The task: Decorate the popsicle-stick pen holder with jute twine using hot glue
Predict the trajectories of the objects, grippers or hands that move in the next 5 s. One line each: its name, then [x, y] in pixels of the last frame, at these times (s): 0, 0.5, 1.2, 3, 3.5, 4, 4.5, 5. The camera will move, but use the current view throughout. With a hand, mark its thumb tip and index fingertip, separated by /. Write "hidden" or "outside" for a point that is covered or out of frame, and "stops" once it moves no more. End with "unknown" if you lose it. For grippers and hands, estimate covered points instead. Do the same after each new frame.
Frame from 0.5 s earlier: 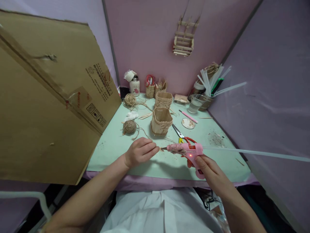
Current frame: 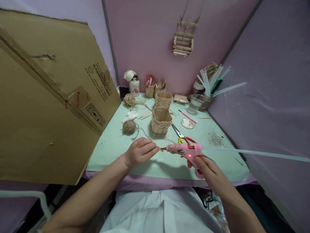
small thin wooden stick: [161, 150] [161, 150] [161, 150] [245, 205] [242, 210] [159, 145] [159, 149] [160, 150]
left hand: [157, 149]/[159, 149] [156, 149]/[160, 149] [157, 149]/[159, 149] [241, 202]/[241, 203] [231, 200]/[231, 199] [155, 144]/[157, 144] [156, 147]/[158, 148] [157, 148]/[157, 149]

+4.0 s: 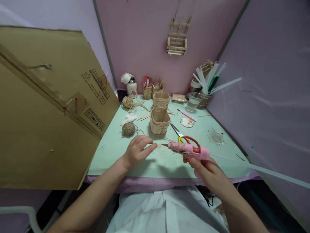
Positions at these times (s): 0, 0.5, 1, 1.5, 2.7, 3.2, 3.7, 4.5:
pink hot glue gun: hidden [189, 153] [188, 153] [187, 152] [214, 143] [218, 142] stops
small thin wooden stick: [158, 146] [159, 150] [159, 151] [159, 151] [154, 137] [154, 131] [153, 119] [153, 115]
left hand: [154, 145]/[156, 145] [155, 148]/[157, 149] [156, 149]/[156, 150] [156, 149]/[157, 150] [150, 137]/[152, 137] [152, 129]/[152, 130] [151, 119]/[150, 122] [150, 115]/[150, 116]

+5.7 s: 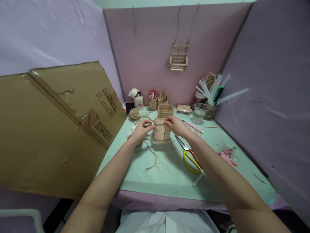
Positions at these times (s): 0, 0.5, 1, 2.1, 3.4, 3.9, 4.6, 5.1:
short piece of jute twine: [171, 153] [171, 153] [171, 153] [171, 153] [171, 153] [167, 146] [164, 146] [163, 146]
left hand: [155, 126]/[152, 124] [158, 128]/[153, 124] [157, 128]/[152, 123] [155, 126]/[150, 119] [163, 143]/[156, 120] [160, 144]/[154, 122] [166, 152]/[165, 147] [160, 140]/[159, 142]
right hand: [164, 122]/[166, 126] [164, 122]/[167, 126] [164, 122]/[167, 127] [165, 121]/[167, 126] [179, 142]/[177, 142] [172, 146]/[171, 145] [165, 143]/[170, 143] [168, 143]/[170, 144]

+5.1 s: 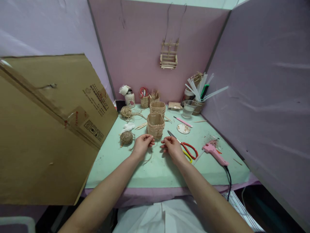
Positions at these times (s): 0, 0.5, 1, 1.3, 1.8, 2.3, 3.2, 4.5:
left hand: [155, 136]/[154, 138] [154, 134]/[153, 138] [153, 135]/[151, 137] [152, 137]/[150, 137] [157, 139]/[157, 143] [159, 136]/[159, 140] [160, 137]/[159, 142] [160, 137]/[159, 138]
right hand: [162, 138]/[164, 139] [158, 139]/[158, 140] stops

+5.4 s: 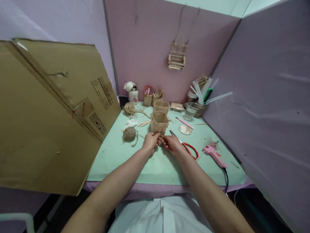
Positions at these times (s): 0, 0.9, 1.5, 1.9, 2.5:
left hand: [160, 134]/[161, 137] [159, 135]/[160, 138] [157, 134]/[158, 138] [156, 132]/[149, 128] [160, 134]/[153, 115]
right hand: [161, 136]/[163, 137] [182, 139]/[181, 140] [203, 146]/[205, 143] [206, 148]/[210, 145] [207, 155]/[215, 155]

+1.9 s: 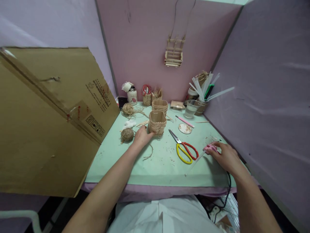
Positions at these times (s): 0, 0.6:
left hand: [154, 133]/[148, 128] [158, 134]/[151, 115]
right hand: [207, 148]/[212, 144] [209, 155]/[217, 154]

